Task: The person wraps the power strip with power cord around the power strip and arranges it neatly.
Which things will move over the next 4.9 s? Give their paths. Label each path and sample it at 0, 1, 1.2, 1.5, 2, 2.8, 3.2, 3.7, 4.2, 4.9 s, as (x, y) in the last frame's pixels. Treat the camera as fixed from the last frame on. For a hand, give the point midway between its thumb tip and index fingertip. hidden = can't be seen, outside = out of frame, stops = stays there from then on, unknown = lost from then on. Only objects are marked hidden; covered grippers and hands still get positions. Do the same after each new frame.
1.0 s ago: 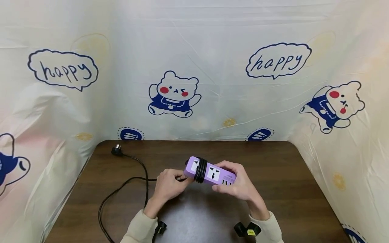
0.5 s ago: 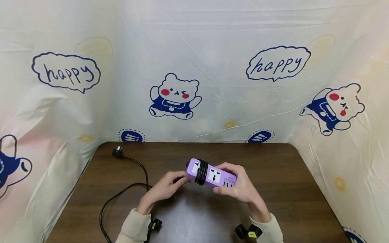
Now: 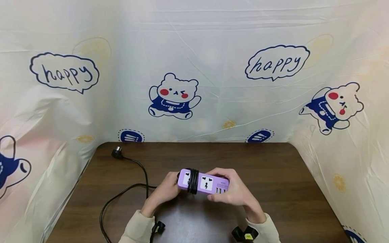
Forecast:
purple power strip with black cord: (204, 183) (197, 189) (196, 190) (195, 188) (198, 187) (196, 185) (197, 179) (198, 173) (197, 172) (206, 164)
left hand: (181, 182) (182, 171) (182, 170) (182, 166) (181, 165) (189, 174) (189, 173) (184, 177) (182, 177) (179, 177)
right hand: (200, 188) (195, 194) (193, 195) (191, 193) (195, 192) (196, 191) (197, 185) (195, 179) (195, 177) (203, 170)

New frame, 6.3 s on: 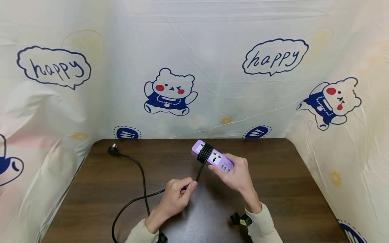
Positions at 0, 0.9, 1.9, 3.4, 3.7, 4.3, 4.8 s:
purple power strip with black cord: (213, 157) (204, 167) (206, 167) (192, 182) (189, 185) (188, 194) (191, 194)
right hand: (208, 164) (201, 174) (203, 175) (189, 190) (186, 193) (185, 200) (188, 202)

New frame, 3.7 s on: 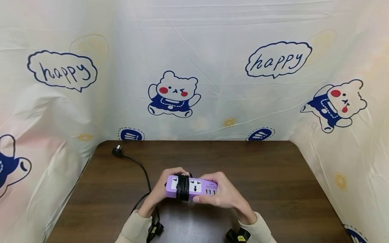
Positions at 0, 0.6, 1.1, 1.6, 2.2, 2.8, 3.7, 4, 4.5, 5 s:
purple power strip with black cord: (192, 187) (191, 195) (194, 195) (191, 197) (191, 190) (194, 179) (201, 170) (203, 169) stops
left hand: (182, 179) (183, 178) (178, 178) (180, 181) (183, 181) (184, 179) (176, 177) (178, 182) (183, 187) (186, 188)
right hand: (189, 195) (188, 202) (191, 203) (189, 204) (190, 196) (193, 185) (200, 177) stops

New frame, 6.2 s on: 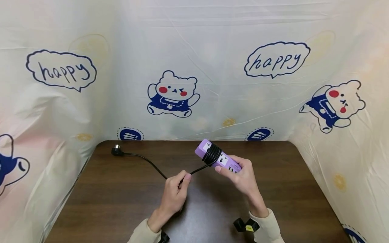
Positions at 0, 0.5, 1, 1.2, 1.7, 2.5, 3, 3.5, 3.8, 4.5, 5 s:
purple power strip with black cord: (218, 158) (218, 158) (215, 164) (211, 168) (204, 175) (207, 176) (205, 180) (200, 186) (196, 192) (192, 199) (190, 201)
left hand: (183, 182) (180, 191) (184, 195) (186, 196) (186, 192) (185, 191) (191, 189) (186, 184) (178, 186) (171, 182) (171, 182)
right hand: (214, 165) (214, 166) (212, 170) (209, 173) (201, 181) (205, 182) (203, 186) (199, 192) (194, 197) (190, 205) (189, 209)

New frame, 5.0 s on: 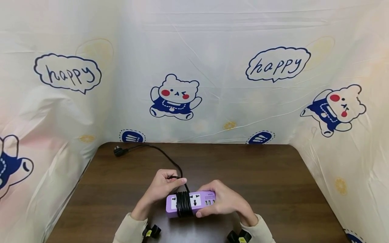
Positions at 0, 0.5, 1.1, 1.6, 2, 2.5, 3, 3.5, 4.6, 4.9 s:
purple power strip with black cord: (191, 203) (190, 208) (190, 204) (192, 192) (193, 185) (195, 182) (197, 178) (200, 173) (212, 164) (212, 163)
left hand: (173, 184) (178, 190) (182, 194) (183, 188) (181, 184) (180, 183) (186, 182) (186, 184) (189, 184) (191, 188)
right hand: (191, 211) (191, 215) (192, 211) (193, 200) (193, 194) (193, 189) (194, 185) (196, 180) (209, 170) (210, 168)

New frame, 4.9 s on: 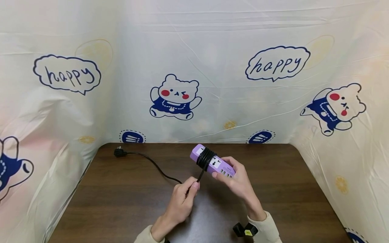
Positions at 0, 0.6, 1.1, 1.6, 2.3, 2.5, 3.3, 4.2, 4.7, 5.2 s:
purple power strip with black cord: (213, 163) (213, 162) (214, 164) (207, 173) (203, 181) (207, 179) (197, 194) stops
left hand: (192, 188) (193, 190) (193, 190) (195, 195) (191, 186) (182, 184) (185, 173) (191, 172) (189, 171) (191, 174)
right hand: (210, 168) (210, 167) (212, 169) (207, 178) (205, 186) (208, 185) (197, 197) (196, 200) (194, 201) (197, 199)

